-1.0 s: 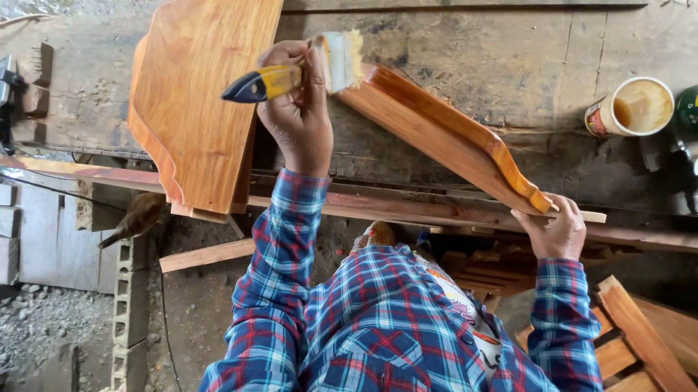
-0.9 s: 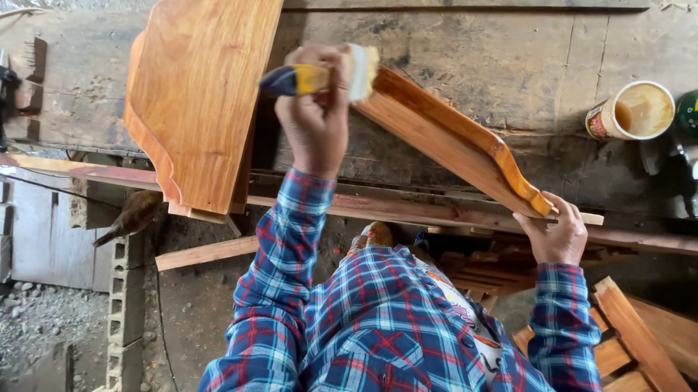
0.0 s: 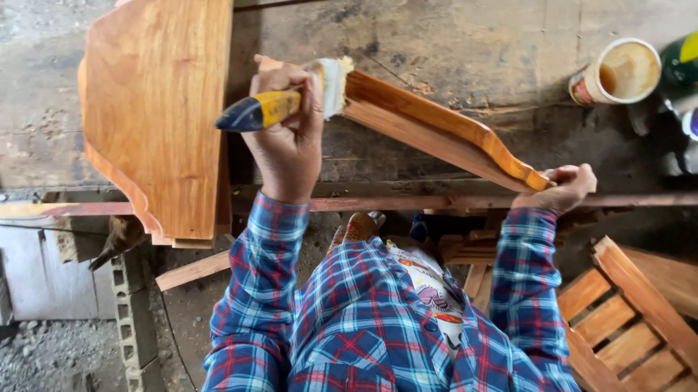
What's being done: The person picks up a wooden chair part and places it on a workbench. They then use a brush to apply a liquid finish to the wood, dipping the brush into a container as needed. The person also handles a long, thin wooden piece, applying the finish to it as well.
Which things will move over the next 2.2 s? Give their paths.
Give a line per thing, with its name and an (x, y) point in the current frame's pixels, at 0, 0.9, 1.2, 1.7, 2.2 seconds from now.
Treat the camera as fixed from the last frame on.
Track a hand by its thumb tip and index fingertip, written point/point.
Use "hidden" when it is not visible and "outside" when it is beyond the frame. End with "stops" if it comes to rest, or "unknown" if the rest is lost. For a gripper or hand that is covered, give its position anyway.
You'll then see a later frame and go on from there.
paintbrush with yellow and black handle: (292, 100) (279, 49) (266, 58) (280, 41) (245, 56)
curved wooden chair panel: (420, 125) (444, 120) (442, 118) (447, 120) (440, 118)
left hand: (307, 83)/(309, 81) (283, 40)/(291, 41) (259, 39)/(262, 46) (294, 45)/(287, 42) (253, 41)/(247, 47)
right hand: (584, 169)/(568, 179) (572, 161)/(562, 159) (574, 163)/(563, 159) (576, 162)/(568, 158) (578, 162)/(569, 158)

